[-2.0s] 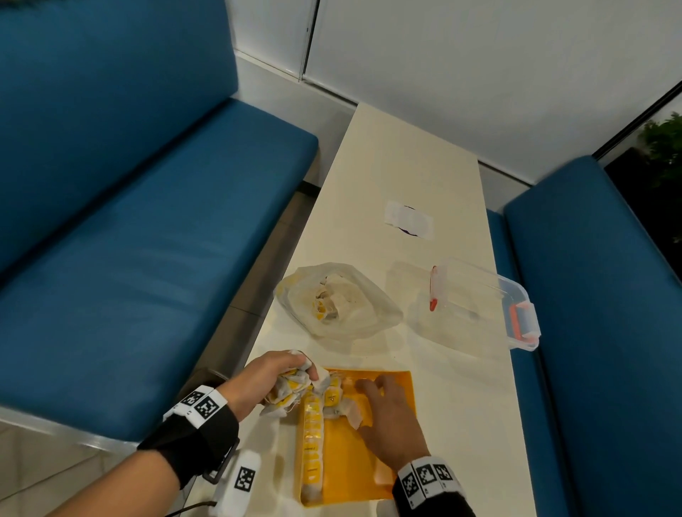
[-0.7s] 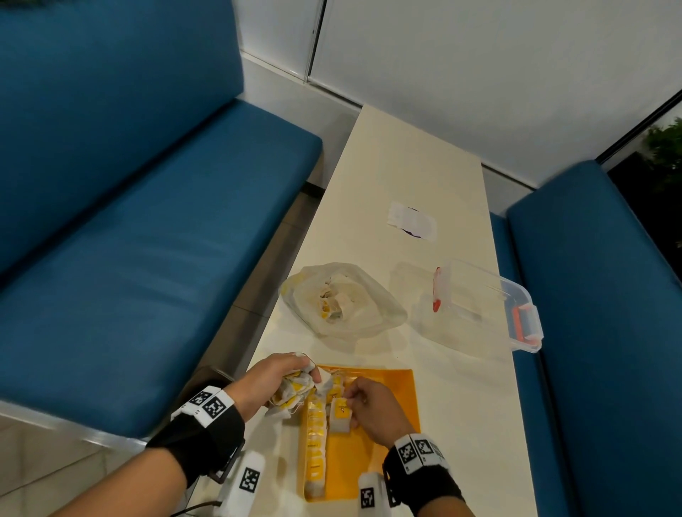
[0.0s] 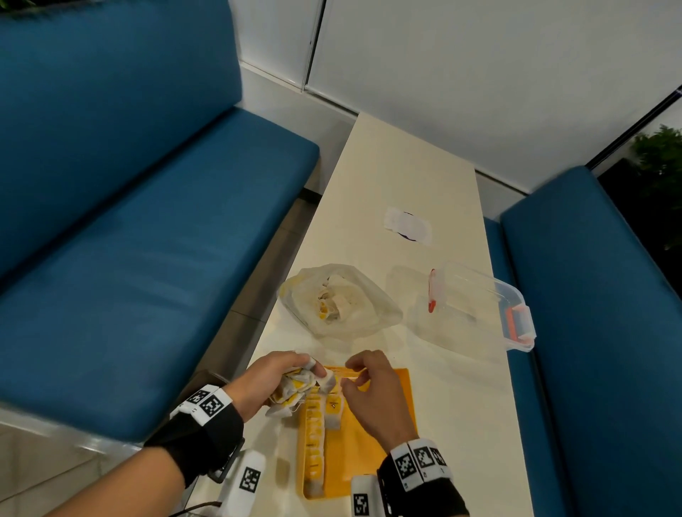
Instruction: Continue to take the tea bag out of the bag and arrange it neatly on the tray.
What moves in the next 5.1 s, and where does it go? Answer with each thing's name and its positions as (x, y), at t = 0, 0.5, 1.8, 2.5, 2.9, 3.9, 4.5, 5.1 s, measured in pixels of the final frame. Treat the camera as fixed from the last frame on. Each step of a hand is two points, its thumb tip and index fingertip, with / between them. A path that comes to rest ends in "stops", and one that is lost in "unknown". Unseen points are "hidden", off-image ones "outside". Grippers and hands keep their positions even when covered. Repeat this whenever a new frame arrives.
bunch of yellow-tagged tea bags: (295, 387) (305, 389) (291, 405) (299, 424) (292, 426) (306, 391) (288, 393) (284, 391)
yellow-tagged tea bag: hidden (336, 379) (333, 418) (337, 434) (337, 434) (337, 434) (337, 434) hidden
yellow-tagged tea bag: hidden hidden hidden (318, 399) (328, 395) (351, 403) (342, 443) (329, 431)
left hand: (307, 356)/(322, 377) (316, 351)/(338, 359) (300, 368)/(315, 385) (317, 364)/(337, 402) (328, 403)/(331, 398) (329, 400)/(325, 397) (315, 405)/(300, 404) (310, 402)/(298, 401)
right hand: (345, 380)/(346, 368) (338, 383)/(342, 380) (342, 412)/(341, 409) (318, 404)/(316, 384) (338, 402)/(347, 395) (356, 403)/(359, 400) (344, 438)/(348, 432) (331, 425)/(341, 415)

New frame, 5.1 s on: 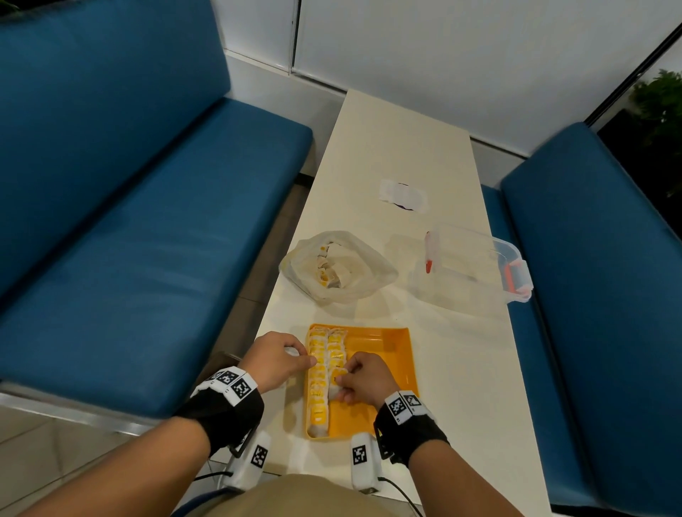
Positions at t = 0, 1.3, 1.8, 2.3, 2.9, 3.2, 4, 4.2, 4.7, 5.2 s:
bunch of yellow-tagged tea bags: (292, 352) (307, 357) (311, 351) (313, 359) (304, 361) (307, 366) (299, 353) (297, 356) (296, 357) (298, 364)
yellow-tagged tea bag: hidden hidden (322, 359) (323, 355) (347, 342) (344, 357) (343, 383) (336, 398) (333, 393) (333, 393)
left hand: (317, 360)/(305, 360) (318, 319)/(330, 339) (323, 339)/(328, 329) (316, 334)/(329, 331) (321, 337)/(321, 332) (338, 361)/(340, 347) (320, 358)/(320, 355) (318, 361)/(317, 355) (317, 361)/(317, 355) (313, 331)/(316, 337)
right hand: (339, 382)/(347, 371) (313, 368)/(322, 358) (328, 360)/(335, 351) (327, 359)/(331, 353) (363, 336)/(359, 337) (351, 346)/(339, 348) (349, 383)/(353, 377) (340, 398)/(346, 389) (337, 389)/(344, 381) (308, 362)/(324, 355)

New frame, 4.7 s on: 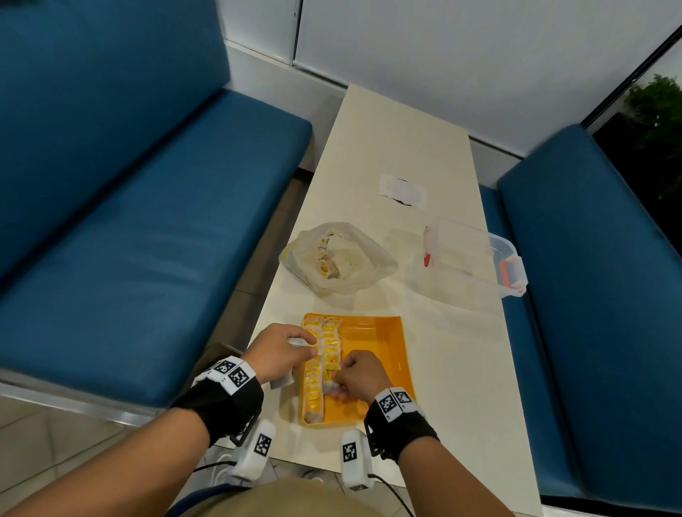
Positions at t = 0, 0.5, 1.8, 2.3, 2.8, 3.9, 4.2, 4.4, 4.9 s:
bunch of yellow-tagged tea bags: (296, 344) (298, 351) (309, 331) (317, 327) (311, 324) (296, 344) stops
yellow-tagged tea bag: hidden (308, 356) (343, 341) (339, 335) (344, 337) (334, 391) (331, 388) stops
left hand: (317, 349)/(317, 343) (314, 320)/(316, 325) (329, 342)/(337, 330) (338, 338)/(333, 335) (334, 341)/(333, 324) (317, 359)/(316, 344) (317, 360)/(316, 344) (317, 360)/(318, 340) (306, 300)/(318, 325)
right hand: (335, 377)/(342, 370) (309, 349)/(324, 343) (349, 337)/(345, 337) (343, 332)/(344, 330) (352, 338)/(355, 337) (335, 389)/(341, 382) (335, 385)/(340, 376) (336, 382)/(340, 374) (320, 337)/(321, 328)

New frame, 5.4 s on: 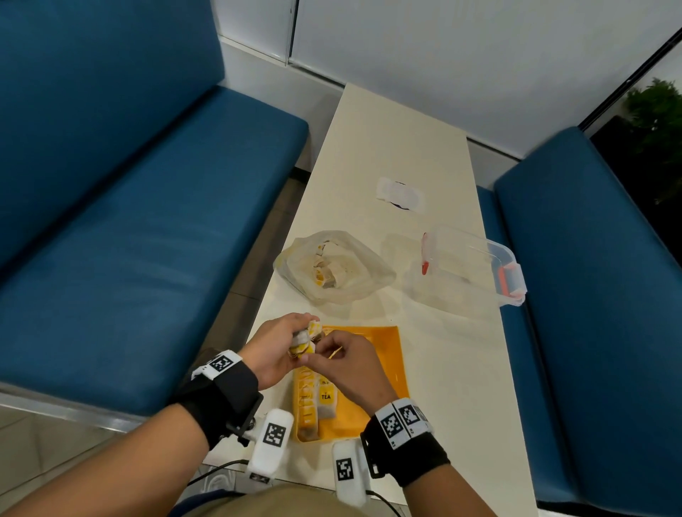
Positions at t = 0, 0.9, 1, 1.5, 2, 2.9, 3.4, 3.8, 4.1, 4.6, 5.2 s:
bunch of yellow-tagged tea bags: (303, 341) (298, 333) (306, 341) (309, 347) (286, 357) (286, 359) (279, 361) (299, 346) (308, 346) (308, 358) (310, 346)
yellow-tagged tea bag: (308, 350) (348, 357) (342, 366) (339, 348) (333, 412) stops
yellow-tagged tea bag: hidden hidden hidden hidden hidden hidden hidden hidden (316, 350) (325, 352) (335, 355)
left hand: (306, 319)/(321, 319) (329, 341)/(320, 339) (337, 361)/(336, 342) (339, 354)/(334, 353) (312, 371)/(293, 369) (312, 375)/(295, 372) (297, 325)/(300, 350) (301, 328)/(316, 332) (303, 327)/(319, 329) (326, 339)/(327, 336) (337, 356)/(338, 344)
right hand: (304, 356)/(315, 355) (356, 354)/(351, 353) (346, 360)/(345, 356) (342, 347)/(344, 352) (336, 415)/(338, 407) (327, 419)/(338, 392) (329, 380)/(344, 355) (300, 361)/(313, 350) (320, 355)/(325, 344) (334, 345)/(330, 338) (342, 347)/(342, 343)

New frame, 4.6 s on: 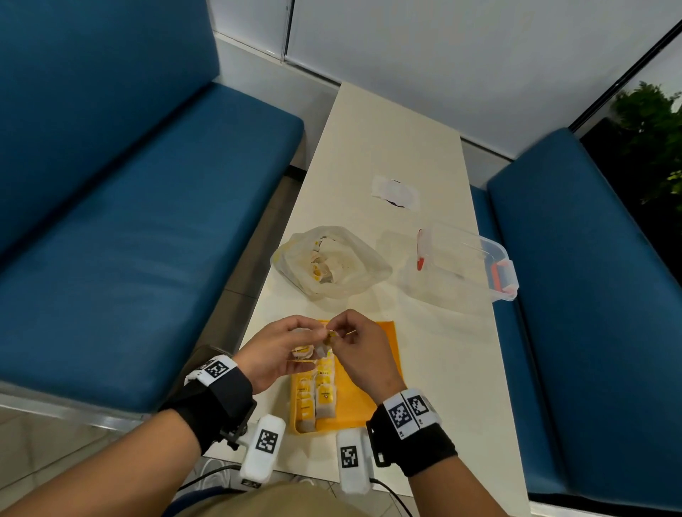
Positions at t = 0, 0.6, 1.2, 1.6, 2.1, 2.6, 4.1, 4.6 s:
yellow-tagged tea bag: (324, 343) (333, 346) (345, 362) (331, 411) stops
left hand: (325, 332)/(325, 329) (335, 348)/(336, 337) (320, 349)/(321, 343) (323, 357)/(325, 351) (311, 327)/(324, 353) (309, 342)/(325, 342) (335, 361)/(327, 357) (330, 359)/(323, 349)
right hand: (332, 337)/(328, 330) (340, 339)/(339, 336) (352, 356)/(354, 357) (334, 404)/(335, 399) (332, 402)/(334, 396) (337, 372)/(341, 364) (344, 354)/(346, 352) (343, 362)/(346, 361)

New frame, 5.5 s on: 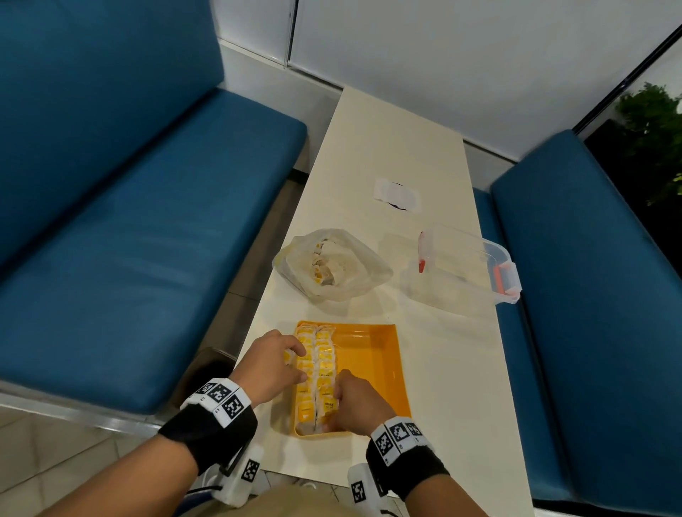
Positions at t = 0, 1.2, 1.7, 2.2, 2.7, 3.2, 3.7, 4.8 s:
bunch of yellow-tagged tea bags: (290, 356) (314, 338) hidden hidden hidden hidden hidden hidden
yellow-tagged tea bag: hidden (324, 339) (334, 333) (334, 319) (343, 346) (337, 335) stops
yellow-tagged tea bag: hidden hidden (314, 335) (309, 337) (300, 326) (296, 328) (294, 329) (351, 348)
left hand: (308, 374)/(306, 354) (318, 344)/(327, 328) (326, 343)/(324, 337) (318, 347)/(310, 344) (304, 330)/(298, 332) (301, 334)/(299, 334) (300, 337)/(298, 335) (303, 335)/(294, 316)
right hand: (323, 427)/(337, 394) (323, 346)/(331, 336) (343, 335)/(340, 326) (346, 320)/(348, 320) (358, 338)/(349, 344) (352, 330)/(347, 334) (350, 328)/(353, 337) (363, 346)/(359, 348)

